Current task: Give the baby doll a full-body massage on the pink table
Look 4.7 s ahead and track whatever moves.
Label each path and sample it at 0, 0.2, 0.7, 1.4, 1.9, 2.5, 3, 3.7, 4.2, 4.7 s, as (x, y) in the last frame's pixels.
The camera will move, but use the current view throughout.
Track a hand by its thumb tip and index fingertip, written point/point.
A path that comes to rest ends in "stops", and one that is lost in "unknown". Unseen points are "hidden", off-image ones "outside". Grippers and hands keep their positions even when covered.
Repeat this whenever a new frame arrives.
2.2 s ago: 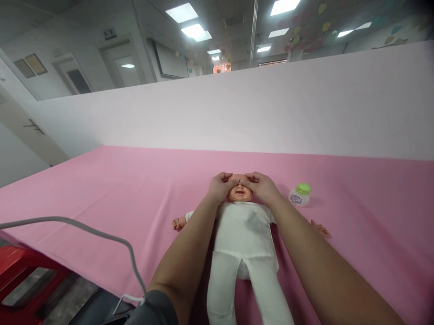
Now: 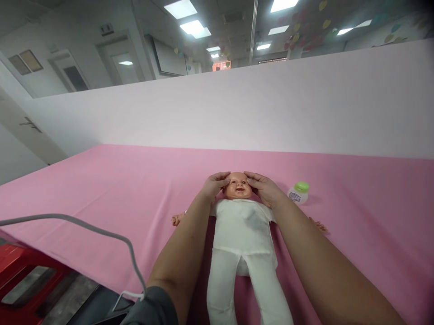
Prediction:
left hand: (232, 180)/(231, 174) (237, 179)/(232, 175) (239, 181)/(234, 174) (231, 181)/(231, 173) (234, 178)/(232, 172) (240, 199)/(227, 173) (241, 200)/(226, 174) (229, 188)/(226, 175) (239, 197)/(226, 175) (238, 196)/(225, 174)
right hand: (246, 181)/(244, 174) (242, 179)/(242, 174) (239, 180)/(243, 176) (245, 181)/(243, 174) (244, 178)/(242, 173) (239, 199)/(246, 172) (239, 198)/(245, 172) (246, 186)/(243, 174) (237, 195)/(243, 173) (241, 196)/(244, 173)

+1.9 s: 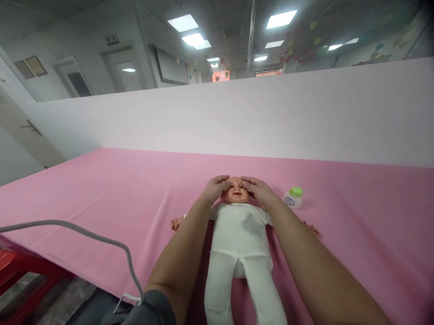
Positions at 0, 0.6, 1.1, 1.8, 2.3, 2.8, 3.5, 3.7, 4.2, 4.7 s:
left hand: (232, 182)/(230, 177) (238, 203)/(225, 177) (238, 204)/(225, 179) (228, 192)/(225, 179) (236, 201)/(224, 179) (236, 200)/(224, 179) (236, 198)/(224, 178) (238, 199)/(225, 178) (237, 200)/(225, 178) (229, 191)/(226, 178)
right hand: (242, 183)/(240, 178) (236, 203)/(244, 177) (237, 202)/(243, 177) (244, 190)/(240, 179) (235, 199)/(241, 177) (239, 200)/(242, 177) (239, 197)/(244, 177) (237, 199)/(244, 176) (239, 199)/(244, 177) (246, 190)/(243, 179)

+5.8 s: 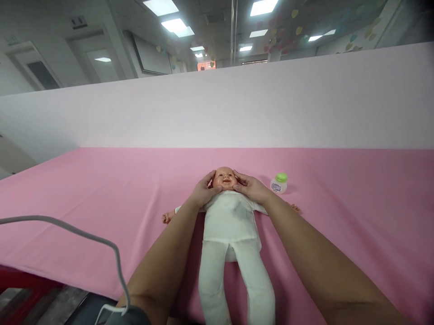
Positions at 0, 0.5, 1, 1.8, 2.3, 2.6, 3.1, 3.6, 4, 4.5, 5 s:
left hand: (223, 187)/(216, 171) (223, 187)/(215, 171) (227, 188)/(214, 171) (221, 186)/(215, 171) (229, 191)/(215, 171) (226, 190)/(216, 172) (220, 184)/(216, 172) (227, 190)/(215, 172) (225, 189)/(215, 172) (219, 184)/(216, 173) (216, 180)/(215, 172)

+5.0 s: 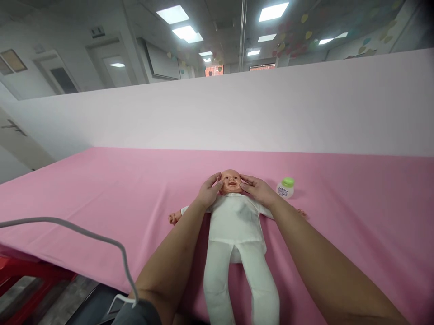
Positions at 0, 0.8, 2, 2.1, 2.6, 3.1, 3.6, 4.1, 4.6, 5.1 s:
left hand: (222, 181)/(221, 173) (232, 180)/(231, 174) (270, 170)/(278, 179) (267, 169)/(276, 178) (234, 180)/(258, 184) (201, 198)/(229, 200) (191, 217)/(231, 218) (205, 228)/(246, 222) (219, 293)/(246, 258) (229, 289)/(241, 267)
right hand: (239, 184)/(237, 175) (292, 182)/(287, 179) (290, 191)/(283, 176) (291, 190)/(284, 175) (248, 220)/(245, 187) (220, 283)/(223, 223) (211, 289)/(217, 229) (200, 318)/(210, 237) outside/(243, 267) (256, 293)/(234, 247)

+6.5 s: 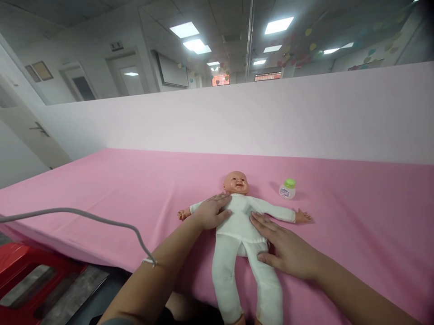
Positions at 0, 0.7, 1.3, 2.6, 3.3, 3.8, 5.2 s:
left hand: (232, 214)/(232, 197) (235, 240)/(228, 199) (239, 253)/(241, 211) (223, 217)/(224, 198) (226, 228)/(223, 200) (226, 227)/(223, 200) (233, 215)/(224, 197)
right hand: (257, 257)/(251, 218) (249, 257)/(234, 227) (255, 217)/(253, 200) (255, 229)/(246, 207) (241, 225)/(237, 200) (253, 217)/(253, 200) (254, 219)/(253, 198)

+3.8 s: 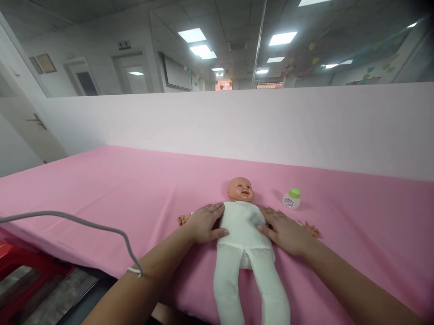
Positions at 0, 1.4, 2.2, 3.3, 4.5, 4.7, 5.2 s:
left hand: (228, 235)/(226, 206) (237, 223)/(226, 203) (235, 252)/(227, 205) (253, 272)/(253, 222) (185, 224)/(183, 224) (186, 222)/(185, 217) (189, 207)/(187, 207)
right hand: (257, 226)/(256, 208) (258, 228)/(257, 206) (249, 239)/(243, 213) (255, 226)/(255, 207) (300, 235)/(299, 233) (304, 237)/(308, 239) (304, 222)/(302, 214)

